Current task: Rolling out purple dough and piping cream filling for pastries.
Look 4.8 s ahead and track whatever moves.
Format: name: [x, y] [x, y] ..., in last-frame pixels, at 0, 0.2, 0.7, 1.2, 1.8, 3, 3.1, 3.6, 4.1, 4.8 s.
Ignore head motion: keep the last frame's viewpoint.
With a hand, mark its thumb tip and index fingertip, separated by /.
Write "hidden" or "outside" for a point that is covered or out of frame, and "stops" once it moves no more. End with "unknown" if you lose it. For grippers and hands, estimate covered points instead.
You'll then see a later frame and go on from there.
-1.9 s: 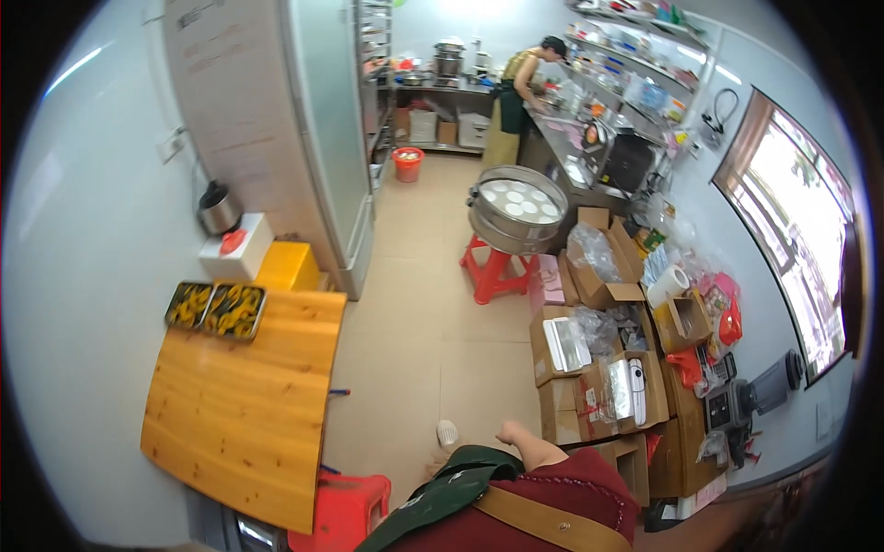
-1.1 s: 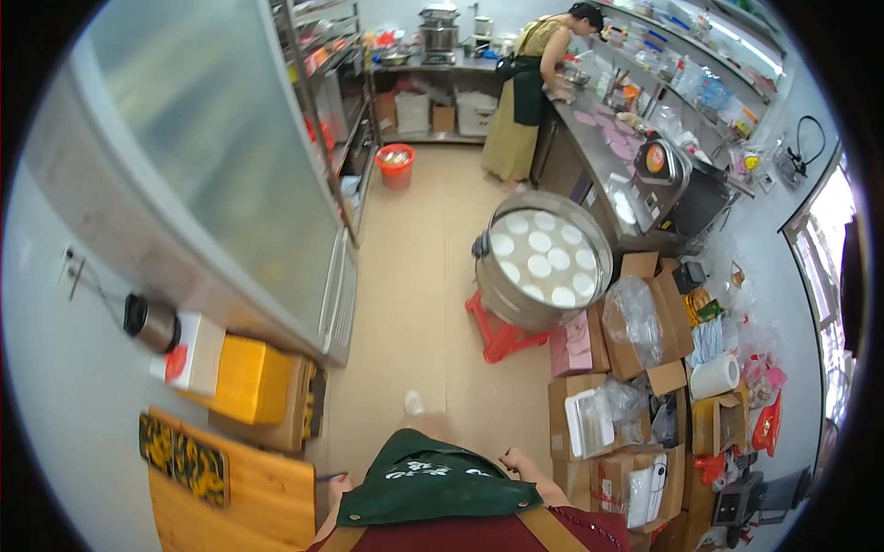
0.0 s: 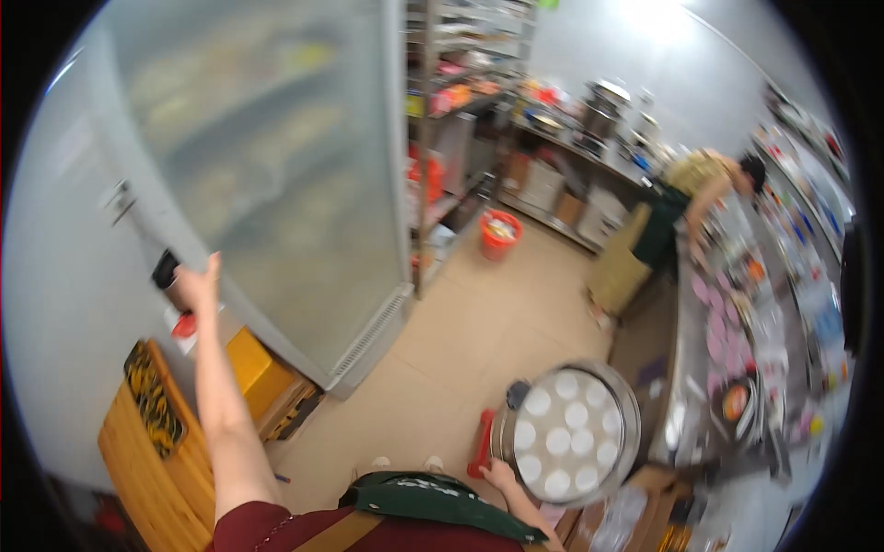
frosted glass refrigerator door: [269, 179] [299, 188] [465, 185] [497, 196] [514, 208] [493, 200] [489, 195] [425, 164] [287, 205] [287, 205]
cream-filled piping bag with pink print: hidden hidden [246, 271] [246, 271] hidden [298, 368] [301, 386] [266, 416] [337, 367] [527, 278]
left hand: [217, 253]/[187, 267] [255, 288]/[228, 302] [281, 405]/[268, 400] [296, 340]/[279, 332] [243, 245]/[228, 245] [288, 363]/[288, 356] [294, 385]/[293, 381] [269, 419]/[268, 413] [333, 372]/[337, 369] [526, 286]/[530, 284]
right hand: [478, 468]/[485, 464] [462, 454]/[469, 443] [430, 382]/[453, 344] [516, 335]/[539, 321] [537, 359]/[557, 345] [485, 352]/[509, 339] [464, 358]/[492, 343] [321, 360]/[340, 349] [371, 394]/[382, 368] [521, 283]/[533, 279]

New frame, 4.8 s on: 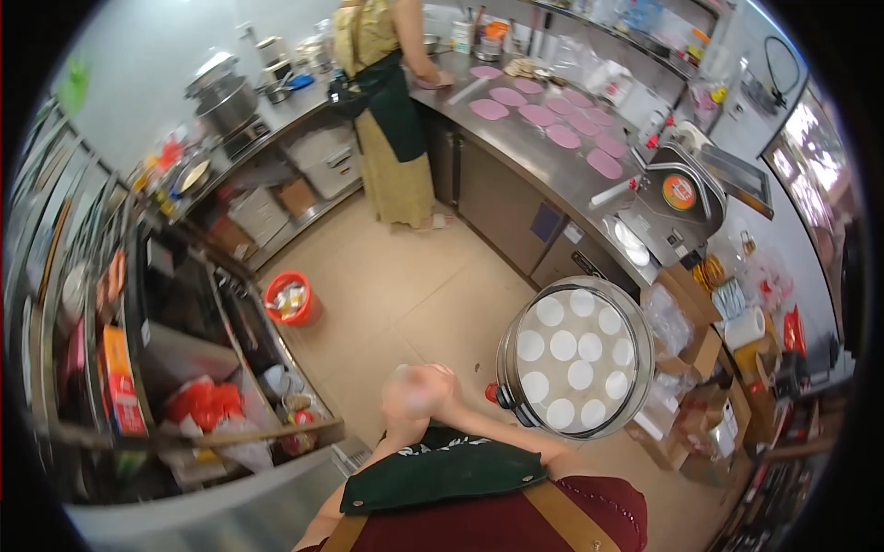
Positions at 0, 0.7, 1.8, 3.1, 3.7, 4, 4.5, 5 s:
cream-filled piping bag with pink print: [417, 393] [460, 233] [596, 106] [592, 80] [595, 81] [598, 84] [588, 89] [584, 117]
left hand: [427, 397]/[429, 394] [466, 242]/[471, 234] [491, 145]/[491, 144] [510, 172]/[513, 161] unknown
right hand: [413, 391]/[415, 374] [455, 235]/[460, 223] [630, 114]/[618, 115] [616, 81]/[607, 84] [617, 78]/[612, 81] [622, 79]/[618, 83] [619, 88]/[609, 92] [608, 146]/[597, 141]

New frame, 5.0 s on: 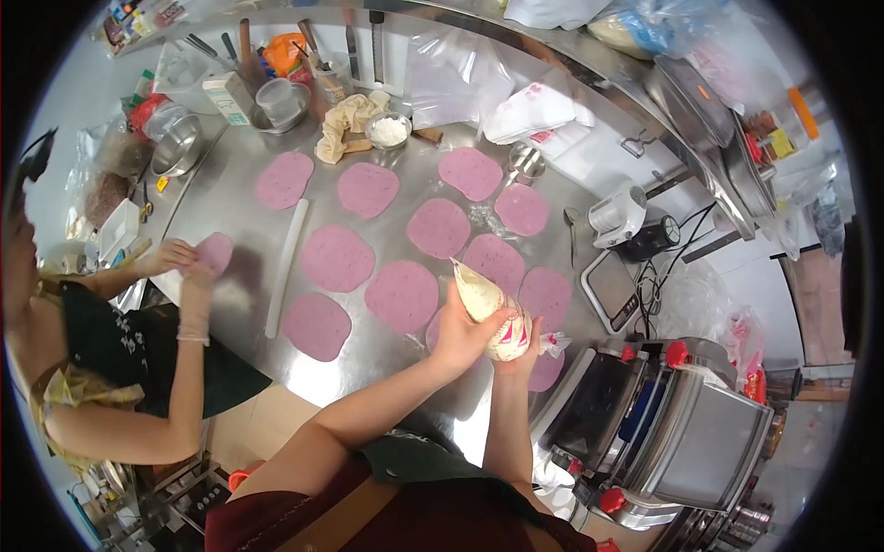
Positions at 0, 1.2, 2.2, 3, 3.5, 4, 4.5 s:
cream-filled piping bag with pink print: [495, 315] [470, 359] [510, 198] [512, 185] [516, 177] [519, 175] [517, 170]
left hand: [504, 312]/[482, 282] [458, 272]/[464, 287] [494, 166]/[504, 174] [492, 157]/[503, 164] [491, 156]/[505, 159] [492, 157]/[509, 159] [485, 143]/[511, 151]
right hand: [540, 317]/[519, 304] [528, 436]/[500, 398] [554, 202]/[535, 203] [549, 174]/[536, 174] [553, 162]/[536, 164] [547, 155]/[539, 156] [558, 155]/[544, 159]

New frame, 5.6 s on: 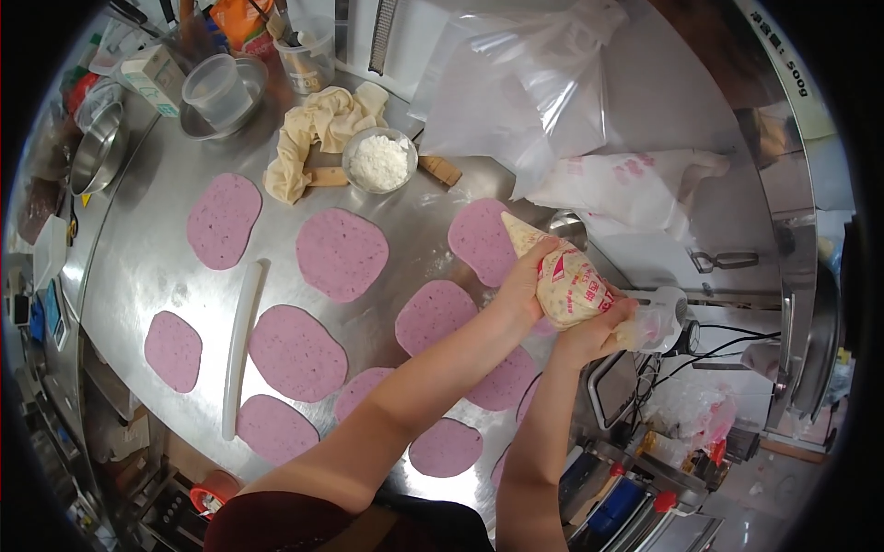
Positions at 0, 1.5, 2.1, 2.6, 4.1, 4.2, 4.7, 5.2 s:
cream-filled piping bag with pink print: [566, 283] [562, 268] [567, 269] [571, 274] [579, 292] [579, 295] [576, 296] [567, 301]
left hand: [554, 236]/[567, 246] [521, 204]/[538, 220] [516, 205]/[539, 222] [519, 211]/[549, 229] [530, 240]/[556, 243] [530, 243]/[555, 245] [536, 242]/[558, 246] [515, 244]/[534, 249]
right hand: [634, 301]/[608, 292] [631, 278]/[602, 269] [637, 276]/[615, 268] [640, 275]/[625, 273] [639, 292]/[624, 291] [638, 295]/[623, 295] [638, 302]/[620, 301] [633, 316]/[611, 313]

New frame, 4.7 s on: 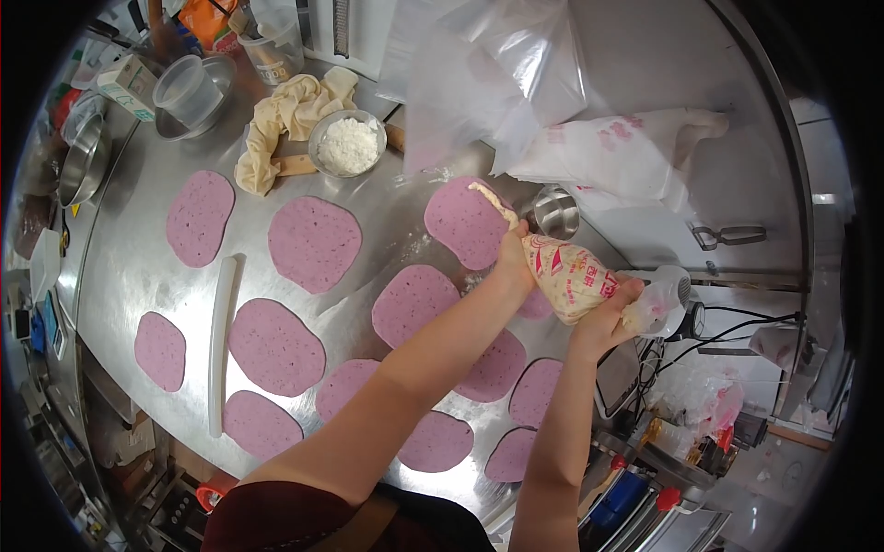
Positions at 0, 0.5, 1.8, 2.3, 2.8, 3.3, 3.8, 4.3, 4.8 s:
cream-filled piping bag with pink print: [568, 277] [557, 283] [539, 273] [524, 261] [555, 291] [557, 290] [552, 285] [558, 285] [555, 275]
left hand: [524, 221]/[548, 224] [501, 224]/[522, 228] [487, 214]/[501, 215] [471, 198]/[488, 199] [536, 235]/[546, 244] [537, 241]/[545, 244] [529, 228]/[540, 237] [525, 217]/[532, 224] [510, 208]/[525, 216]
right hand: [635, 282]/[615, 281] [629, 297]/[604, 294] [609, 284]/[581, 284] [597, 272]/[569, 269] [623, 321]/[591, 313] [626, 317]/[594, 310] [625, 311]/[591, 307] [633, 309]/[599, 305] [630, 293]/[600, 287]

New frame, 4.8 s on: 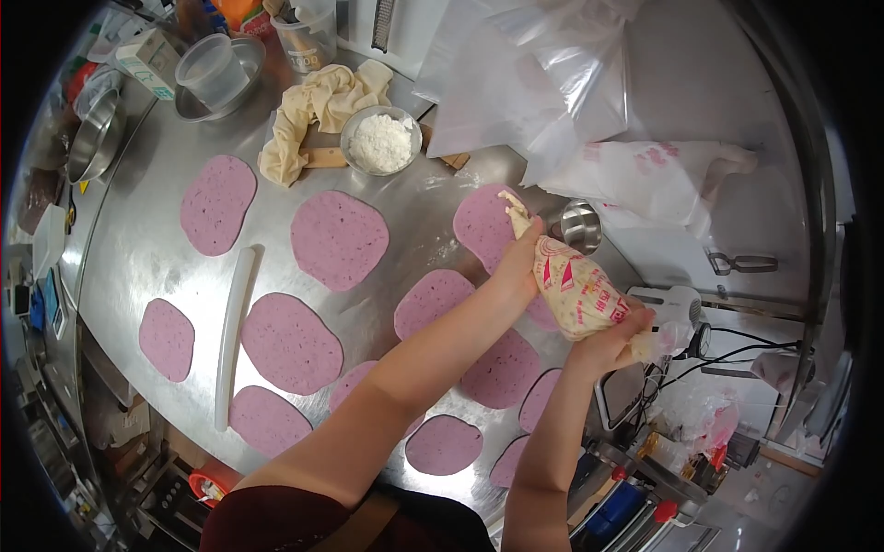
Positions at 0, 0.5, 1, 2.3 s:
cream-filled piping bag with pink print: [576, 288] [563, 275] [556, 270] [579, 309]
left hand: [534, 218]/[547, 227] [517, 205]/[534, 214] [508, 202]/[528, 211] [544, 235]/[559, 247]
right hand: [649, 312]/[620, 304] [638, 291]/[607, 285] [631, 285]/[603, 285] [645, 336]/[614, 326]

